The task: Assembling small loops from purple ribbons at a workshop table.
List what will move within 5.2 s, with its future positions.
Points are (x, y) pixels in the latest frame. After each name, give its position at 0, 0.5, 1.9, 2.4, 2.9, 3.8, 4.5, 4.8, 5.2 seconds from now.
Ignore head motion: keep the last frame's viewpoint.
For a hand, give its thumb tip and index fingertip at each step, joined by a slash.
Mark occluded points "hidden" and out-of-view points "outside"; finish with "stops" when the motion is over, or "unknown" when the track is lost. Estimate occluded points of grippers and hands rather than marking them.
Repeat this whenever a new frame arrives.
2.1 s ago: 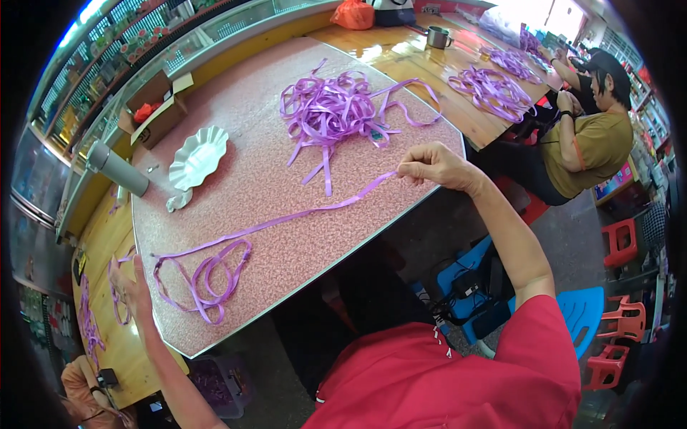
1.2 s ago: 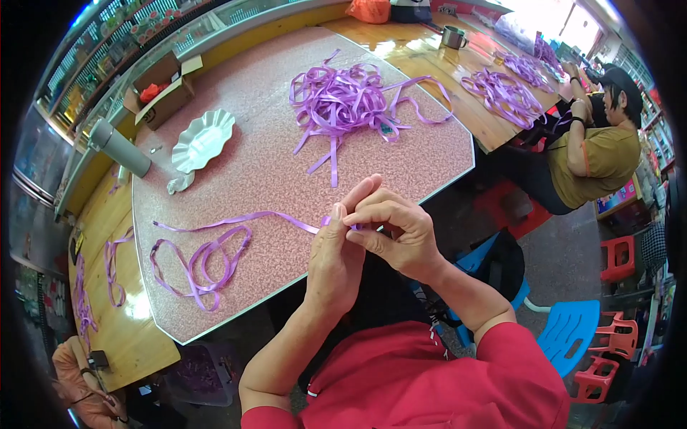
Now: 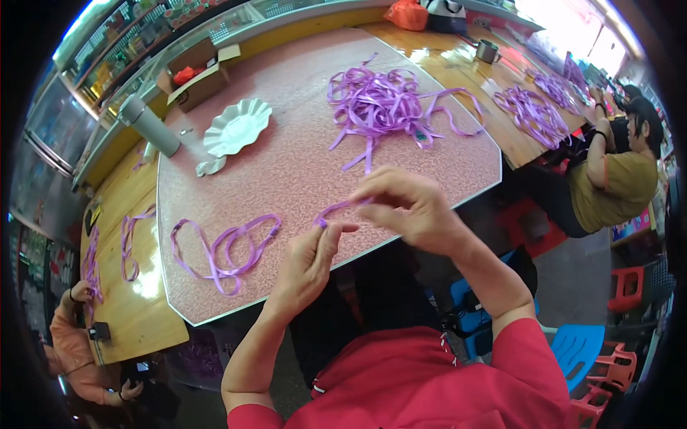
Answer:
purple ribbon: (338, 206) (343, 215) (358, 194) (355, 194) (356, 196) (348, 189) (354, 201) (359, 195) (355, 188)
left hand: (335, 225)/(343, 236) (345, 233)/(344, 234) (333, 246)/(338, 244) (339, 248)/(335, 245) (344, 255)/(340, 252) (333, 242)/(329, 235) (336, 250)/(334, 246) (339, 245)/(333, 243) (331, 239)/(328, 231)
right hand: (372, 203)/(363, 191) (342, 230)/(333, 215) (351, 248)/(345, 239) (352, 246)/(344, 238) (352, 251)/(349, 247) (342, 233)/(339, 233) (350, 242)/(344, 235) (345, 243)/(338, 237) (344, 233)/(338, 227)

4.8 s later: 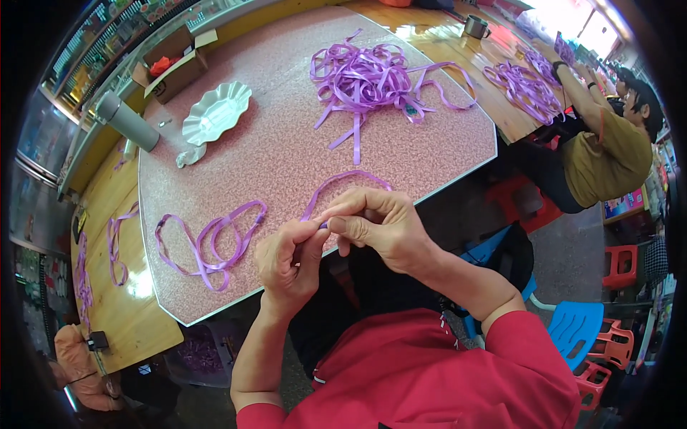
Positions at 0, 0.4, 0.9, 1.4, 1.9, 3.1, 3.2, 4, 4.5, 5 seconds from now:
purple ribbon: (346, 174) (340, 167) (322, 176) (366, 234) (370, 217) (367, 241) (373, 204) (340, 180) (331, 189) (380, 170)
left hand: (327, 230)/(321, 229) (318, 224)/(314, 215) (296, 211)/(298, 209) (349, 221)/(346, 187) (359, 218)/(356, 199) (365, 202)/(378, 203) (367, 213)/(376, 221) (179, 290)/(190, 302) (223, 252)/(224, 254) (289, 224)/(290, 231)
right hand: (333, 227)/(326, 221) (331, 216)/(325, 210) (334, 209)/(328, 199) (357, 187)/(345, 183) (380, 173)/(368, 168) (381, 170)/(366, 171) (392, 162)/(384, 160) (504, 88)/(501, 80) (452, 101)/(440, 92) (307, 224)/(297, 205)

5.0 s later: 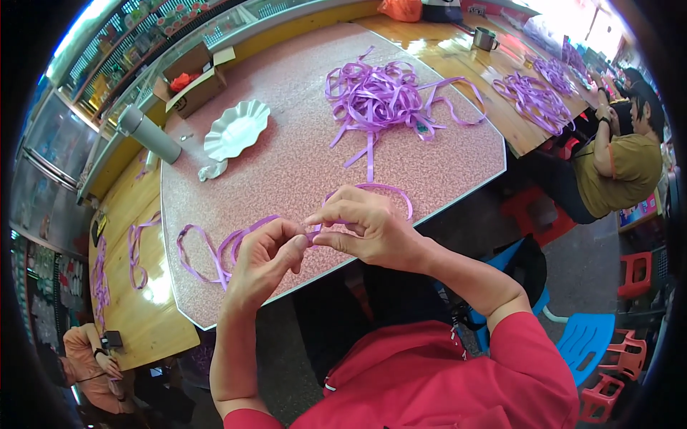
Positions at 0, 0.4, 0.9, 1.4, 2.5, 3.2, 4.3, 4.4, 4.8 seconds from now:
purple ribbon: (389, 188) (380, 187) (377, 186) (372, 186) (376, 186) (341, 189) (349, 190) stops
left hand: (305, 238)/(306, 243) (301, 234)/(305, 241) (286, 238)/(299, 221) (310, 228)/(312, 202) (328, 231)/(327, 219) (320, 240)/(321, 229) (332, 247)/(328, 242) stops
right hand: (321, 237)/(312, 220) (318, 248)/(311, 234) (321, 228)/(316, 220) (317, 230)/(313, 218) (330, 231)/(323, 218) (342, 226)/(332, 212) (341, 240)/(334, 233) stops

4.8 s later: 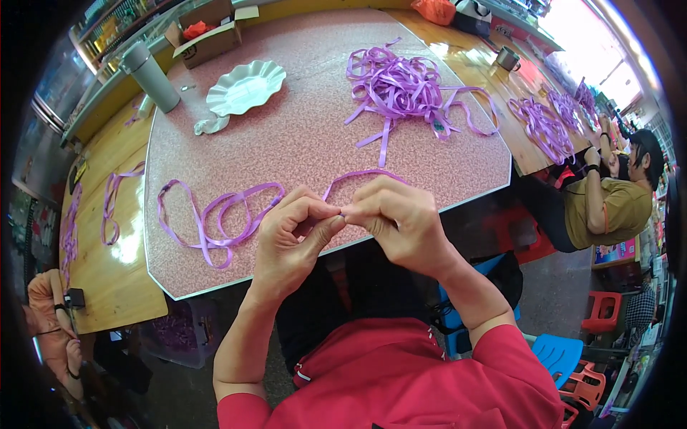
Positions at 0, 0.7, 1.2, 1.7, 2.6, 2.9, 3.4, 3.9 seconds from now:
purple ribbon: (365, 172) (375, 169) (378, 171) (376, 166) (265, 215) stops
purple ribbon: hidden hidden hidden hidden hidden hidden (390, 78) (375, 97)
left hand: (344, 221)/(339, 217) (341, 218)/(336, 205) (345, 231)/(340, 228) (325, 214)/(341, 224) (182, 196)/(168, 178) (241, 198)/(223, 169) (295, 206)/(290, 173) (352, 161)/(342, 126)
right hand: (356, 214)/(354, 209) (355, 216)/(355, 206) (352, 238)/(352, 225) (345, 225)/(340, 209) (429, 118)/(428, 114) (392, 104)/(397, 103) (390, 71)/(398, 83) (397, 40)/(363, 51)

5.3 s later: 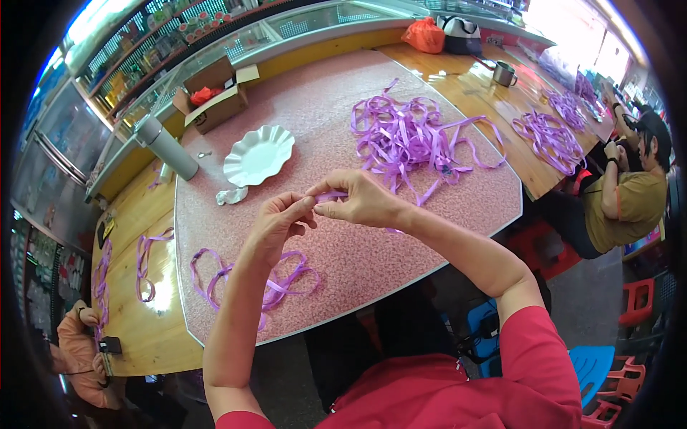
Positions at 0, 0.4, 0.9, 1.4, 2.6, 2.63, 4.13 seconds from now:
purple ribbon: (395, 230) (387, 224) (386, 222) (413, 216) (407, 223) (408, 223) (396, 222)
small purple clasp bead: hidden hidden hidden hidden (330, 264) (330, 264) (326, 285)
left hand: (311, 197)/(312, 207) (273, 175)/(250, 162) (297, 189)/(292, 179) (314, 225)/(329, 232) (334, 273)/(326, 257) (334, 273)/(327, 258) (325, 291)/(321, 288)
right hand: (318, 205)/(312, 194) (324, 176)/(326, 178) (321, 179)/(320, 179) (332, 230)/(325, 223) (343, 267)/(339, 259) (343, 267)/(339, 260) (355, 282)/(347, 273)

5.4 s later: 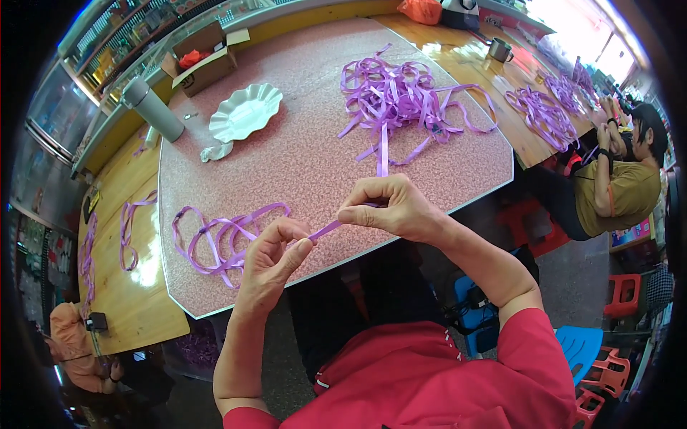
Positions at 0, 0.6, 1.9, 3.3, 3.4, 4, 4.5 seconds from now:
purple ribbon: (383, 169) (382, 185) (379, 186) (381, 179) stops
small purple clasp bead: (313, 240) hidden hidden (310, 221) (310, 221) hidden hidden
left hand: (310, 244)/(306, 242) (311, 246)/(304, 243) (282, 238)/(277, 232) (308, 232)/(307, 222) (307, 232)/(306, 222) (314, 230)/(312, 223) (319, 226)/(312, 226)
right hand: (343, 219)/(343, 218) (331, 239)/(322, 240) (317, 237)/(316, 232) (323, 233)/(321, 225) (321, 233)/(320, 225) (326, 224)/(327, 222) (330, 217)/(327, 222)

